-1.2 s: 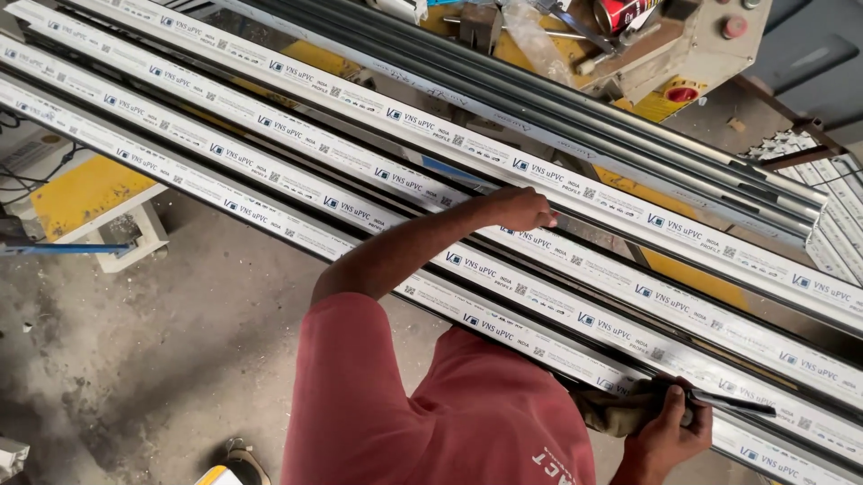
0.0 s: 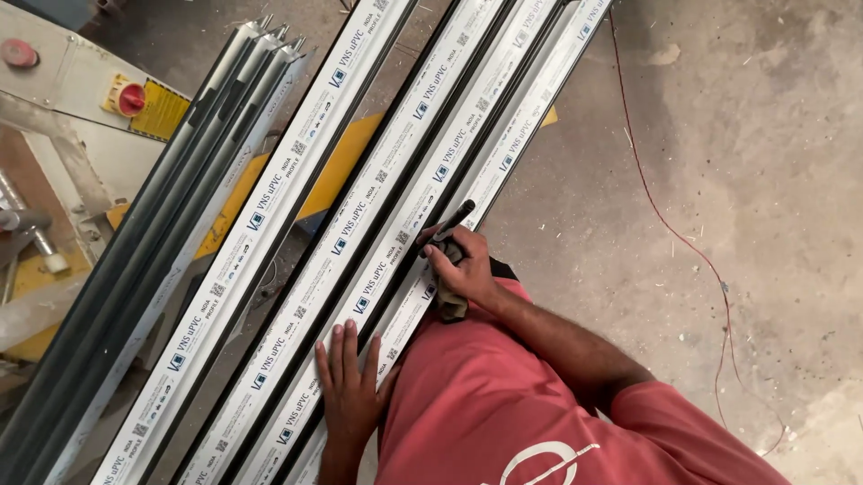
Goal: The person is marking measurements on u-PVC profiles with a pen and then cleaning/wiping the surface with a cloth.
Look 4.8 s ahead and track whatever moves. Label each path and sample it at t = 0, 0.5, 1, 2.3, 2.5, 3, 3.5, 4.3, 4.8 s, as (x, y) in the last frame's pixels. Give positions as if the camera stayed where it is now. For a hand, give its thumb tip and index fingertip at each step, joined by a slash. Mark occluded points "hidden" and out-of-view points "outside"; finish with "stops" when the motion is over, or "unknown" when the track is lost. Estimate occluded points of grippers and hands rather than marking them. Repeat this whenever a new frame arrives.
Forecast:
black marker pen: (446, 225) (441, 243) (413, 316) (474, 178) (428, 100) (430, 75) (438, 71) (428, 62) (427, 66)
olive green cloth: (450, 290) (466, 290) (499, 264) (602, 99) (630, 27) outside outside outside (534, 13)
left hand: (396, 365)/(368, 331) (398, 362)/(378, 338) (412, 314)/(411, 290) (494, 159)/(488, 159) (447, 94)/(431, 90) (443, 86)/(423, 58) (447, 86)/(426, 50) (448, 65)/(426, 45) (443, 67)/(422, 51)
right hand: (429, 247)/(425, 238) (429, 254)/(426, 240) (412, 333)/(396, 311) (644, 55)/(616, 51) (626, 18)/outside (492, 28)/outside (484, 39)/(475, 9) outside (484, 40)/(481, 13)

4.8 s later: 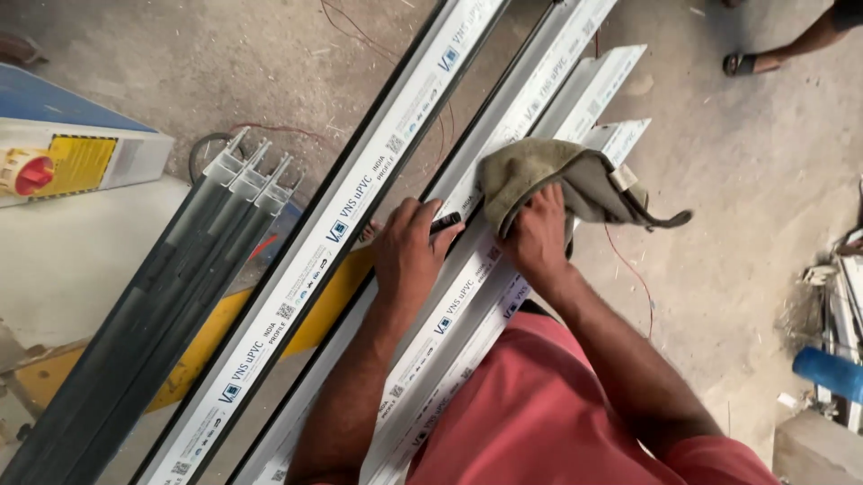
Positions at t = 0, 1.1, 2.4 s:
black marker pen: (444, 222) (440, 223) (502, 335)
olive green cloth: (566, 182) (597, 131) (595, 245)
left hand: (461, 228)/(438, 203) (460, 227)/(437, 205) (518, 357)/(537, 349)
right hand: (508, 197)/(508, 168) (532, 156)/(537, 142) (605, 242)/(597, 229)

